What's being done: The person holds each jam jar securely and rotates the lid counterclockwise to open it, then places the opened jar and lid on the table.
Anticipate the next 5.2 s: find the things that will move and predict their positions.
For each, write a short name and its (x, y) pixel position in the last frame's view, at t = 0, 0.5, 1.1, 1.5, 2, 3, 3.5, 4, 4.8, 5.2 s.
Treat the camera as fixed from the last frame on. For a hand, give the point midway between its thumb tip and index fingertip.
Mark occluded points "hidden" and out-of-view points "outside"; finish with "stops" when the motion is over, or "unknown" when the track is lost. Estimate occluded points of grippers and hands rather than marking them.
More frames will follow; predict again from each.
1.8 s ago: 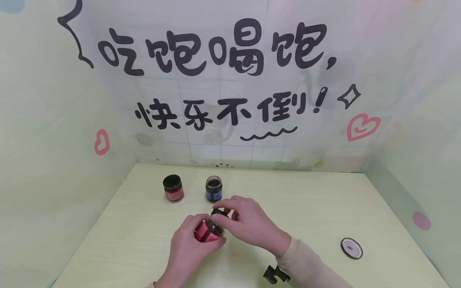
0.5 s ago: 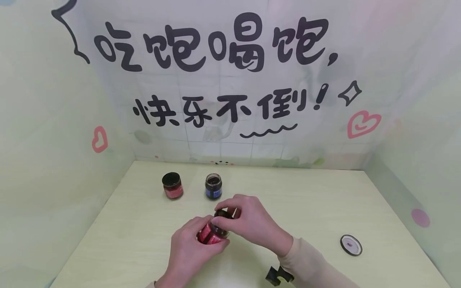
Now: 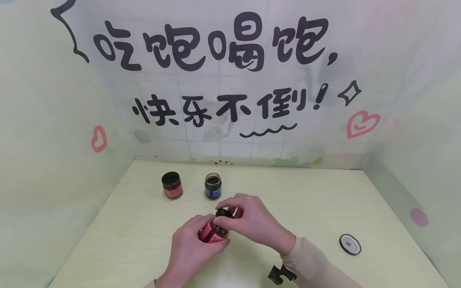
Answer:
red-labeled glass jam jar: (214, 229) (215, 228) (215, 229) (218, 229) (221, 229) (220, 230) (221, 230) (223, 230) (223, 227) (224, 221)
black jar lid with white lining: (224, 217) (226, 216) (228, 217) (230, 217) (233, 217) (233, 217) (234, 218) (235, 219) (238, 216) (245, 217)
right hand: (209, 215) (210, 215) (213, 218) (217, 218) (219, 215) (219, 218) (218, 216) (220, 219) (224, 217) (232, 215)

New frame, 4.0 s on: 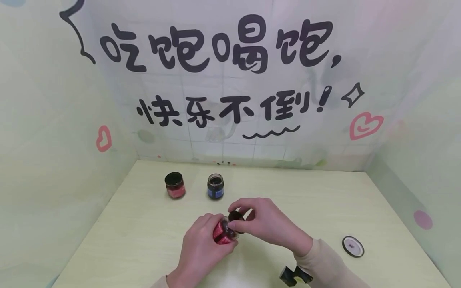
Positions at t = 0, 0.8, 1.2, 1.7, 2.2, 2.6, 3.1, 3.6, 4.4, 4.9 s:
red-labeled glass jam jar: (225, 230) (226, 227) (227, 222) (228, 212) (231, 207) (234, 204) (236, 202) (238, 200) stops
black jar lid with white lining: (237, 220) (240, 217) (247, 218) (263, 226) (280, 230) (291, 233) (308, 236) (313, 237) (319, 241) (324, 246)
left hand: (225, 230) (225, 228) (224, 223) (227, 213) (230, 208) (232, 205) (235, 204) (236, 202) stops
right hand: (222, 220) (227, 217) (234, 216) (250, 224) (270, 229) (285, 232) (302, 240) (308, 244) (314, 250) (314, 245)

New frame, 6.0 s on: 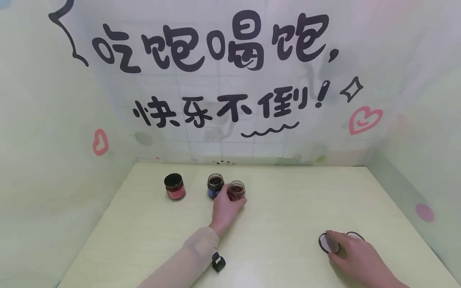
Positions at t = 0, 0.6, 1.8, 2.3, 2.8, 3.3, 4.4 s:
left hand: (234, 191) (231, 192) (215, 203) (207, 205) (200, 206) (194, 205) (170, 195)
right hand: (320, 244) (323, 246) (299, 222) (290, 215) (278, 209) (271, 203) (251, 196)

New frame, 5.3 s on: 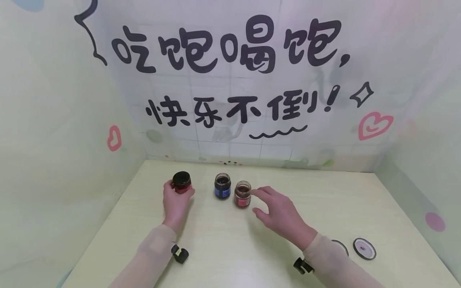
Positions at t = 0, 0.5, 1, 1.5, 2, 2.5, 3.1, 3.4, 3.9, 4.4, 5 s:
pink-labeled glass jam jar: (182, 186) (182, 185) (183, 186) (185, 187) (189, 192) (197, 201) (211, 213) (216, 219) (223, 228) (226, 231) (226, 234)
black jar lid with white lining: (181, 178) (181, 178) (182, 179) (185, 181) (188, 185) (196, 193) (212, 202) (219, 208) (230, 217) (233, 224) (233, 226)
left hand: (177, 184) (178, 184) (182, 186) (182, 187) (186, 192) (194, 200) (208, 213) (215, 218) (224, 228) (228, 232) (227, 235)
right hand: (245, 201) (242, 202) (242, 204) (242, 204) (242, 202) (238, 203) (233, 204) (229, 206) (220, 210) (221, 221) (220, 222)

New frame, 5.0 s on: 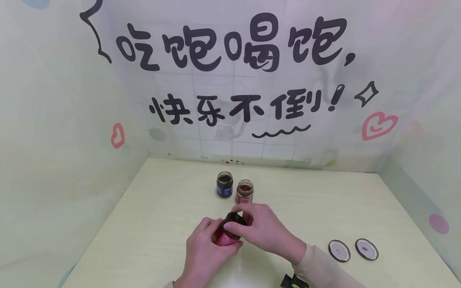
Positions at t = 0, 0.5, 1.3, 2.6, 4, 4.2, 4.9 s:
pink-labeled glass jam jar: (228, 232) (229, 233) (232, 235) (234, 238) stops
black jar lid with white lining: (235, 224) (236, 225) (239, 226) (242, 229) (247, 231) stops
left hand: (229, 233) (229, 235) (231, 238) (236, 240) stops
right hand: (222, 221) (222, 222) (225, 227) (230, 221) (235, 231) (236, 231) (233, 226)

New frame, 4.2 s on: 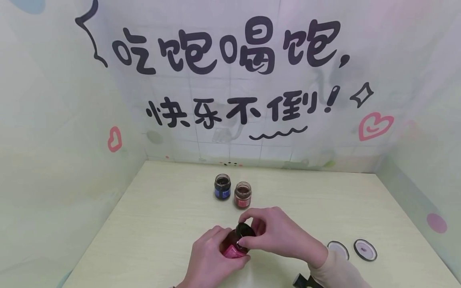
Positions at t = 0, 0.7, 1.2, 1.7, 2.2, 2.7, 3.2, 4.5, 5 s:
pink-labeled glass jam jar: (236, 244) (235, 243) (236, 243) (234, 239) (231, 233) (226, 226) (221, 220) (205, 209) (203, 206)
black jar lid with white lining: (246, 234) (245, 234) (246, 234) (248, 232) (253, 234) (261, 236) (272, 239) (319, 227) (327, 224)
left hand: (237, 246) (234, 244) (235, 243) (233, 240) (229, 233) (226, 227) (220, 221) (204, 211) (202, 208)
right hand: (234, 234) (231, 229) (234, 232) (235, 232) (243, 233) (257, 241) (268, 245) (309, 223) (318, 220)

